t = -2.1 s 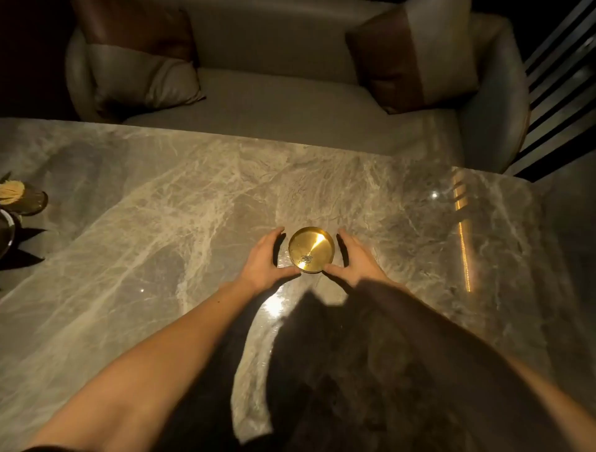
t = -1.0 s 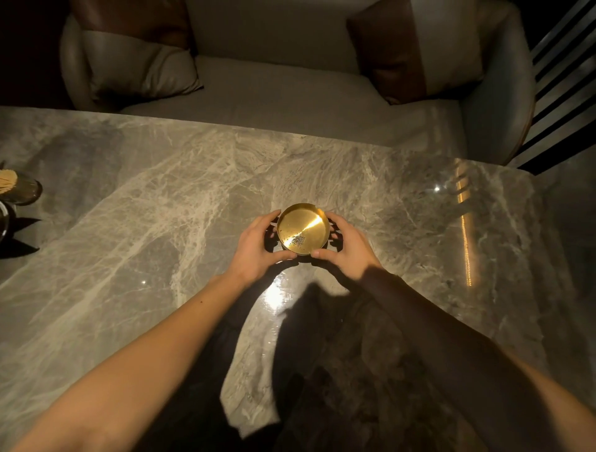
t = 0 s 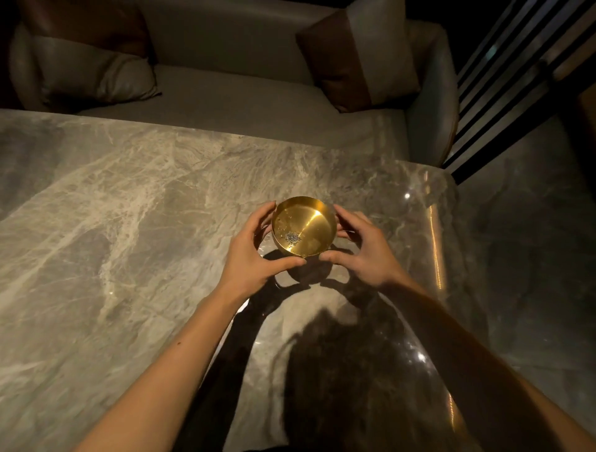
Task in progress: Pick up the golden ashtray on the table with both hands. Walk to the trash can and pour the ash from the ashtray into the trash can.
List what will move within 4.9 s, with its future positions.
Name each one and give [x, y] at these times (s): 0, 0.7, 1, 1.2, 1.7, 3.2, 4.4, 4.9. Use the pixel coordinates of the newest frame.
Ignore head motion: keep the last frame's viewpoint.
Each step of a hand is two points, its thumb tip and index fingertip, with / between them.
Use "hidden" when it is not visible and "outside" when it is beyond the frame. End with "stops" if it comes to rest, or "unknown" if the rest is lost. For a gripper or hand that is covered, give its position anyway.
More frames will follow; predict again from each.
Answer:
round golden ashtray: [304, 226] [479, 246] [489, 241] [488, 244] [537, 252] [453, 314] [425, 317] [422, 317]
left hand: [306, 265]/[280, 208] [494, 285]/[451, 225] [487, 279]/[459, 227] [487, 280]/[461, 225] [538, 283]/[514, 238] [454, 317]/[445, 313] [417, 310]/[420, 316] [415, 316]/[407, 312]
right hand: [323, 258]/[331, 208] [494, 279]/[495, 225] [515, 274]/[511, 223] [508, 278]/[506, 225] [561, 281]/[553, 242] [466, 317]/[457, 313] [433, 318]/[431, 317] [434, 321]/[427, 317]

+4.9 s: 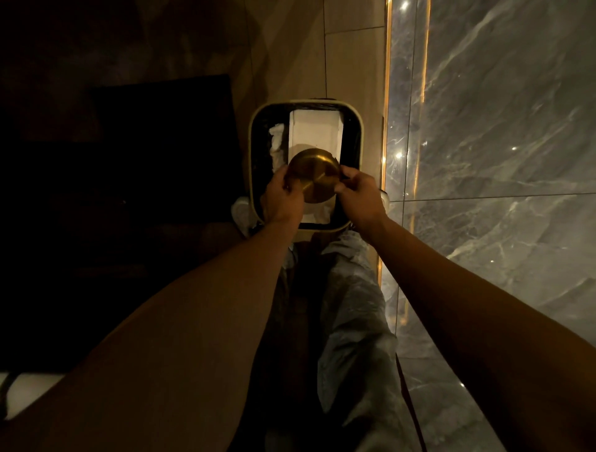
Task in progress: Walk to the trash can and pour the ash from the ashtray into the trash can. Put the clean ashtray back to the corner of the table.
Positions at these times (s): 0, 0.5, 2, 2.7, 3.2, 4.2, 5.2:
round golden ashtray: [314, 175] [313, 174] [329, 167] [322, 172] [323, 175] [323, 170] [345, 125]
left hand: [296, 178]/[290, 166] [320, 197]/[290, 161] [339, 203]/[312, 138] [340, 204]/[312, 147] [339, 207]/[313, 157] [335, 205]/[304, 143] [324, 97]/[314, 108]
right hand: [334, 184]/[327, 174] [336, 182]/[332, 164] [350, 171]/[349, 143] [332, 176]/[323, 137] [330, 159]/[325, 117] [347, 167]/[342, 139] [391, 89]/[385, 101]

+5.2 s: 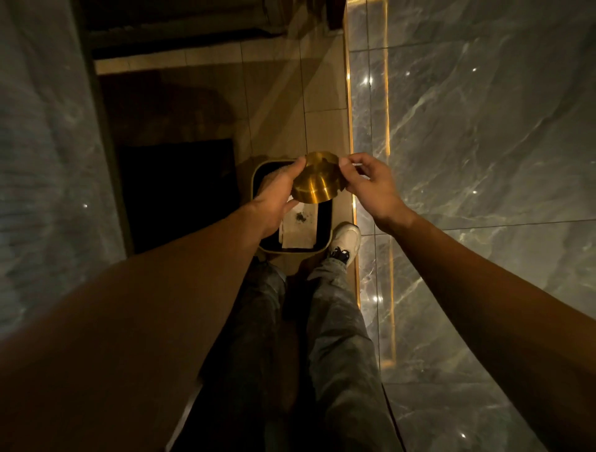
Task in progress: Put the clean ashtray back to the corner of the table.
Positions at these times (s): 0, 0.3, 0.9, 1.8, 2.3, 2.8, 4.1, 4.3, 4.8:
round golden ashtray: [318, 177] [330, 168] [199, 93] hidden hidden hidden outside outside outside
left hand: [305, 163]/[299, 167] [314, 167]/[310, 135] [221, 294]/outside unknown
right hand: [340, 159]/[338, 165] [369, 141]/[364, 149] [354, 7]/outside unknown

